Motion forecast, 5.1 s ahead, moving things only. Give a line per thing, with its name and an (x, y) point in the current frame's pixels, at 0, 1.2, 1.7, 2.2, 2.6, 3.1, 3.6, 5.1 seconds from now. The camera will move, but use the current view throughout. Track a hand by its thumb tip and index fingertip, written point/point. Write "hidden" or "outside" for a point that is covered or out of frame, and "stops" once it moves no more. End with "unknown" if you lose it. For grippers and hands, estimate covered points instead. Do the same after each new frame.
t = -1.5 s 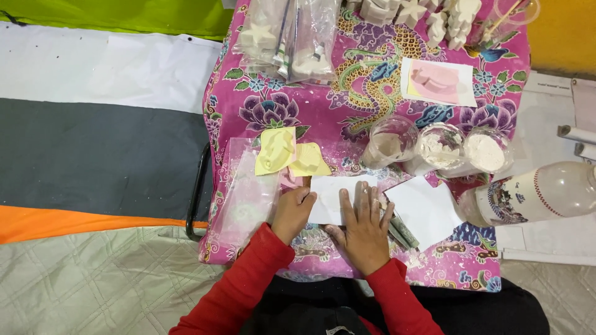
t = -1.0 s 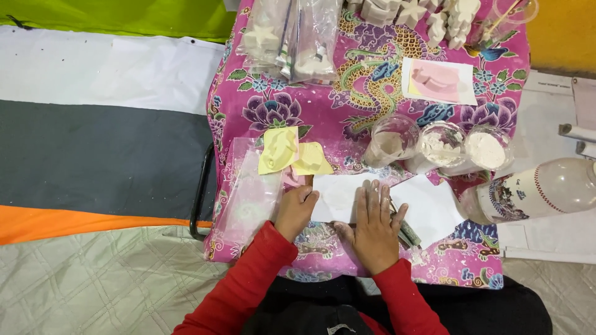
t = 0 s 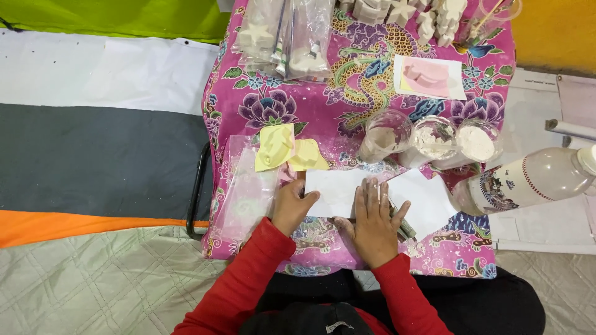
left hand: (317, 194)/(310, 200) (316, 194)/(308, 198) (309, 187)/(308, 200) (307, 187)/(307, 203) (311, 191)/(306, 204) (320, 196)/(310, 203) (320, 197)/(311, 203) (341, 221)/(351, 194)
right hand: (337, 217)/(361, 187) (321, 220)/(331, 188) (311, 224)/(320, 191) (310, 223)/(319, 190) (314, 219)/(325, 185) (320, 221)/(335, 186) (325, 219)/(342, 185) (361, 234)/(352, 218)

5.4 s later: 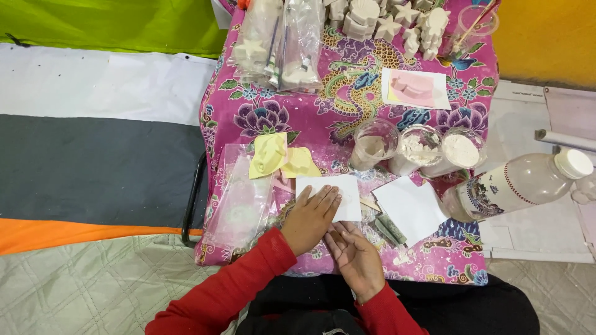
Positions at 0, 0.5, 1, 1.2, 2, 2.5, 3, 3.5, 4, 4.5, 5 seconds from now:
white paper card: (329, 197) (328, 198) (340, 202) (336, 211) (356, 66) (355, 69) (349, 78) (348, 86) (346, 82) stops
green silicone mold: hidden hidden (330, 210) (331, 215) (356, 70) (359, 72) (352, 83) (351, 89) (349, 87) (347, 83) (354, 81)
left hand: (328, 222)/(338, 196) (329, 217)/(337, 194) (322, 213)/(335, 197) (320, 216)/(329, 208) (343, 77)/(344, 68) (357, 73)/(351, 67) (350, 89)/(345, 89) (335, 101)/(337, 102) (310, 112)/(308, 94) (307, 132)/(303, 120) (315, 142)/(313, 126)
right hand: (346, 235)/(340, 220) (341, 249)/(336, 208) (343, 237)/(343, 200) (350, 229)/(344, 204) (367, 58)/(386, 31) (362, 65)/(359, 44) (361, 82)/(345, 63) (358, 89)/(342, 69) (353, 83)/(348, 71) (356, 90)/(351, 75) (367, 62)/(361, 57)

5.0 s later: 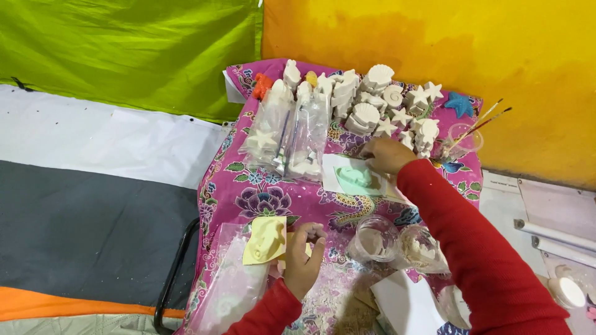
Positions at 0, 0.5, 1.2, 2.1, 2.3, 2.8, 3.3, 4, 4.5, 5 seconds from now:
yellow seahorse mold: (265, 239) (265, 239) (265, 239) (265, 239) (265, 239) (274, 241) (272, 228) (274, 228) (294, 235) (296, 233)
left hand: (322, 244)/(321, 228) (322, 242)/(321, 228) (320, 242)/(319, 228) (330, 245)/(331, 236) (329, 248)/(332, 240) (279, 274)/(262, 233) (277, 258)/(269, 230) (278, 255)/(270, 226) (288, 265)/(292, 236) (290, 249)/(298, 242)
right hand: (371, 163)/(365, 156) (369, 165)/(369, 165) (357, 179)/(355, 169) (359, 177)/(356, 158) (373, 178)/(375, 153) outside outside outside/(377, 327) outside/(374, 331) outside

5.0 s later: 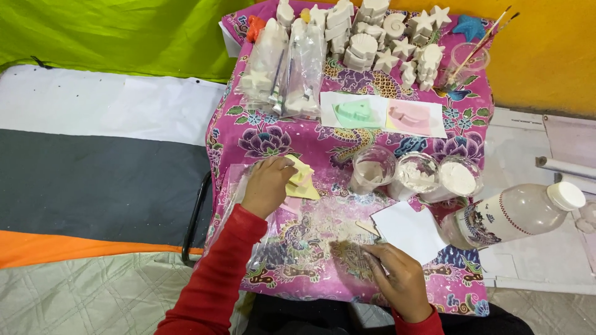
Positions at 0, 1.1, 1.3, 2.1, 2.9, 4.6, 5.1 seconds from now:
clear plastic bag: (237, 197) (247, 211) (250, 211) (296, 250) (320, 224) hidden hidden
left hand: (287, 179)/(294, 172) (230, 208)/(228, 199) (232, 201)/(226, 196) (294, 235)/(296, 223) (338, 166)/(338, 163) unknown
right hand: (369, 262)/(364, 245) (353, 266)/(348, 251) (354, 265)/(350, 251) (355, 273)/(349, 259) outside (393, 35)/(395, 32) (397, 69)/(402, 65)

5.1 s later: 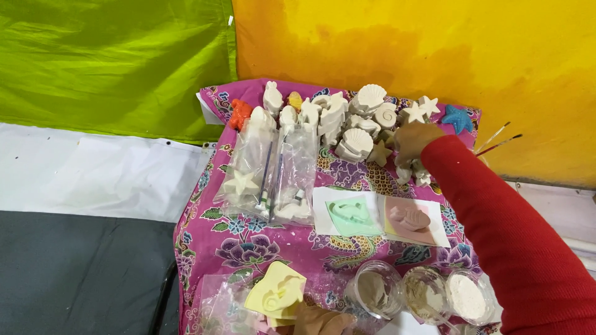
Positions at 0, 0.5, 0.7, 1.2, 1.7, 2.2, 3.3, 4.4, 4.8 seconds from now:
white plaster animal figure: (336, 103) (336, 103) (336, 103) (336, 103) (336, 103) (336, 103) (332, 103) (363, 320) (375, 237)
right hand: (399, 164)/(403, 158) (399, 165)/(396, 159) (403, 160)/(401, 157) (404, 154)/(410, 156) (401, 157)/(403, 154) (372, 108)/(375, 103) (346, 109)/(331, 109) outside/(366, 330) (378, 262)/(371, 245)

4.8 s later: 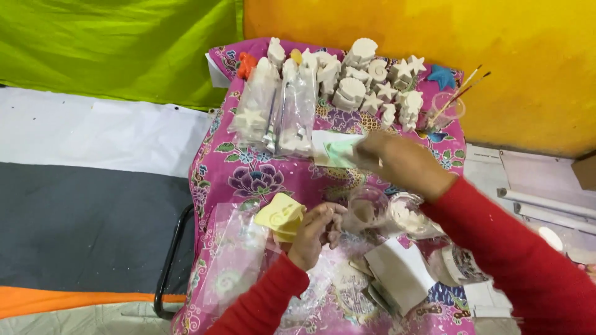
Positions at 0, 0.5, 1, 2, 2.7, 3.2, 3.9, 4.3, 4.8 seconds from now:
white plaster animal figure: (363, 154) (324, 53) (330, 54) (330, 54) (330, 54) (330, 54) (330, 54) hidden hidden
white plaster spiral shell: (377, 70) (377, 70) (377, 70) (391, 38) (337, 200) (345, 209) (305, 179) stops
left hand: (329, 209)/(342, 209) (334, 207)/(345, 207) (332, 212)/(341, 209) (336, 208)/(342, 204) (331, 212)/(331, 190) (351, 217)/(347, 204) (305, 186)/(302, 173) stops
right hand: (365, 166)/(360, 155) (325, 51)/(322, 50) (383, 48)/(380, 36) (387, 58)/(398, 19) (330, 217)/(336, 174) (350, 220)/(356, 206) (448, 228)/(451, 223) (393, 295)/(402, 275) (376, 303)/(383, 295)

